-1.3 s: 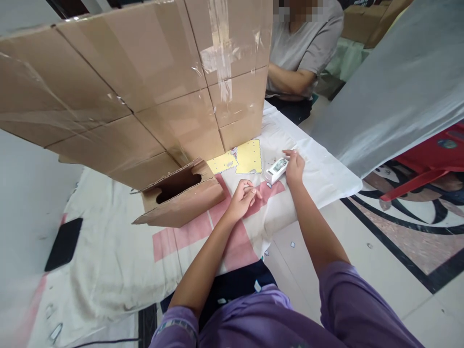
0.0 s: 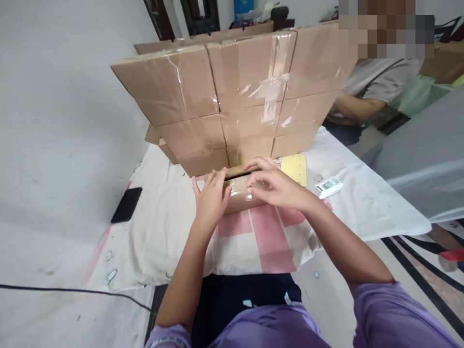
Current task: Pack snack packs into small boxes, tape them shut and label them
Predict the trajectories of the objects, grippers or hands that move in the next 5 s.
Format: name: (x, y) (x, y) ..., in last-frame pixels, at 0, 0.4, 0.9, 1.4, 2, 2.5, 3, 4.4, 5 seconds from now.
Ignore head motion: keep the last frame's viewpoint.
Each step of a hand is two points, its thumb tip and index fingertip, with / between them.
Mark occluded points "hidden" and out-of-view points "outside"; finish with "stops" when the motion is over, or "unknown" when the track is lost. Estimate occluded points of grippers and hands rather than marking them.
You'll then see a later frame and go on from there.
small brown cardboard box: (238, 189) (238, 188) (237, 186) (238, 187) (238, 187) (238, 187) (237, 187) (226, 188) (221, 188)
strip of clear tape: (239, 186) (233, 179) (234, 177) (236, 183) (236, 183) (236, 183) hidden hidden hidden
small white and blue label sticker: hidden hidden hidden hidden hidden (286, 181) (276, 183) (258, 199) (253, 200)
left hand: (229, 186)/(227, 170) (236, 197)/(237, 181) (235, 199)/(241, 187) (215, 228)/(219, 228) (216, 233)/(219, 232) (216, 233)/(219, 232) (200, 196)/(210, 189) (243, 225)/(226, 212) (251, 213)/(233, 201)
right hand: (248, 189)/(249, 193) (236, 177)/(238, 181) (234, 179)/(240, 170) (304, 163)/(305, 163) (300, 186)/(301, 188) (288, 187)/(293, 187) (272, 187)/(276, 186) (258, 202)/(260, 205) (258, 199)/(255, 208)

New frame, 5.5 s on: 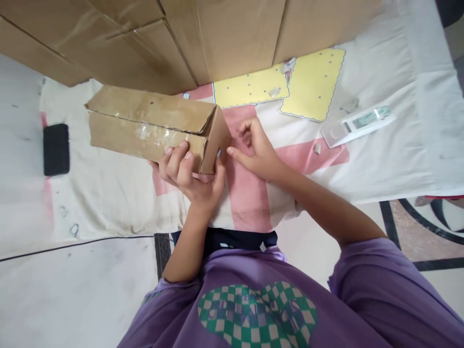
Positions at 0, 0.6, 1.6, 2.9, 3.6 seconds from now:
small brown cardboard box: (158, 130) (163, 124) (160, 105) outside hidden
small white and blue label sticker: (219, 153) hidden hidden hidden outside
left hand: (219, 163)/(186, 156) (219, 167)/(191, 160) (215, 166)/(182, 154) (435, 28)/outside (144, 127)/(154, 132)
right hand: (224, 147)/(228, 131) (218, 160)/(219, 134) (216, 159)/(218, 130) (438, 59)/(438, 56) outside

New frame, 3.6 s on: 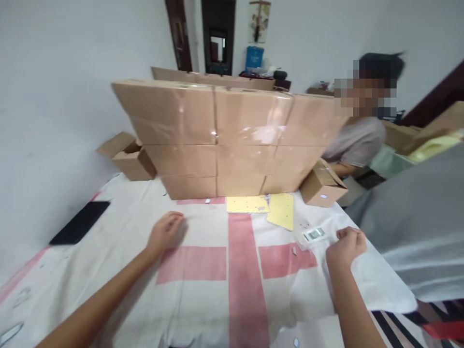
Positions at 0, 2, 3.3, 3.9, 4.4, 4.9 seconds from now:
small brown cardboard box: (134, 160) (170, 214) (224, 226) stops
pink and teal snack pack: hidden (183, 255) (224, 303) stops
left hand: (184, 218)/(185, 222) (158, 257)/(152, 234) outside outside outside outside
right hand: (347, 224)/(345, 231) (130, 276)/(124, 273) outside outside outside outside

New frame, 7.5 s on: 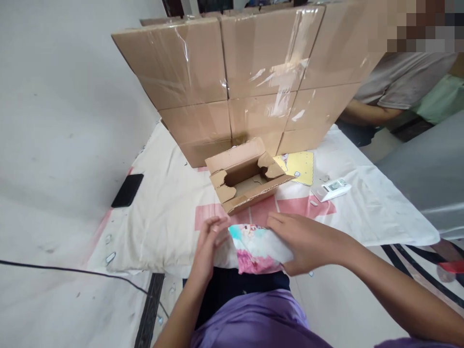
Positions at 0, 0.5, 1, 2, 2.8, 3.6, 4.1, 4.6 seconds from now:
small brown cardboard box: (245, 179) (248, 176) (237, 189) (248, 187) (250, 194) (246, 187) (246, 186) (249, 189)
pink and teal snack pack: (260, 248) (310, 227) (249, 119) (245, 190) (245, 190) hidden hidden hidden
left hand: (217, 222)/(218, 218) (232, 190)/(235, 188) (206, 198)/(211, 198) (205, 202)/(208, 180) (215, 186)/(216, 179) (219, 190)/(221, 194) (212, 192)/(215, 189) unknown
right hand: (287, 263)/(276, 241) (320, 240)/(299, 204) (245, 149)/(247, 124) (264, 169)/(265, 153) (283, 177)/(280, 160) (273, 184)/(276, 162) (344, 195)/(355, 194) (350, 179)/(340, 179)

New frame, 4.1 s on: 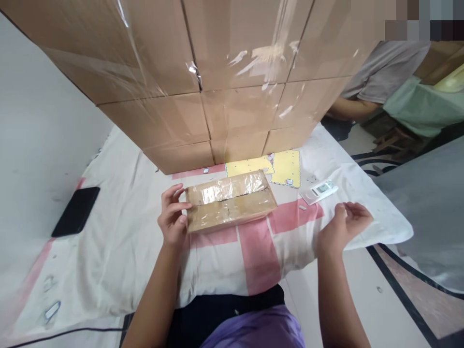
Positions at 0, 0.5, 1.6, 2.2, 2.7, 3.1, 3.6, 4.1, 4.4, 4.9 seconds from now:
strip of clear tape: hidden hidden hidden (304, 197) (298, 198) (303, 201) (302, 223) (245, 206) (228, 200) (226, 198)
right hand: (335, 203)/(345, 200) (337, 182)/(327, 181) (340, 181)/(326, 176) (339, 181)/(320, 178) (335, 181)/(319, 178) (337, 182)/(327, 177) (315, 228)/(319, 217) (283, 211)/(280, 217) (234, 192)/(235, 197) (231, 191)/(233, 195)

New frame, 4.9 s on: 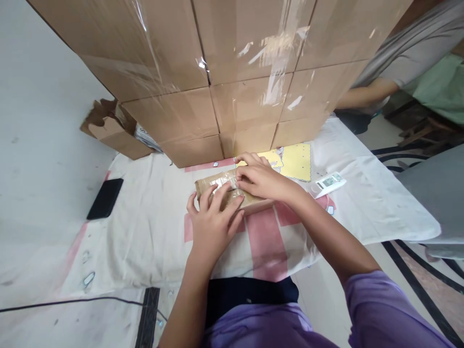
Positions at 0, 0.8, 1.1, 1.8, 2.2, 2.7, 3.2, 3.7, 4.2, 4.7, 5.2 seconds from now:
small brown cardboard box: (233, 191) (238, 189) (238, 187) (236, 192) (236, 192) (234, 192) (232, 192) (222, 198) stops
small white and blue label sticker: hidden hidden hidden (276, 184) (277, 190) (275, 189) (271, 192) (266, 202) stops
left hand: (239, 210)/(242, 198) (231, 210)/(248, 194) (231, 209)/(245, 194) (226, 212)/(238, 200) (222, 212)/(238, 198) (220, 214)/(233, 199) (218, 215)/(230, 200) (208, 217)/(217, 207) stops
right hand: (239, 181)/(241, 184) (290, 156)/(284, 152) (282, 154)/(279, 155) (276, 178)/(281, 190) (277, 184)/(281, 199) (277, 189)/(271, 188) (272, 189)/(273, 191) (268, 198)/(265, 193) (267, 197)/(265, 198) stops

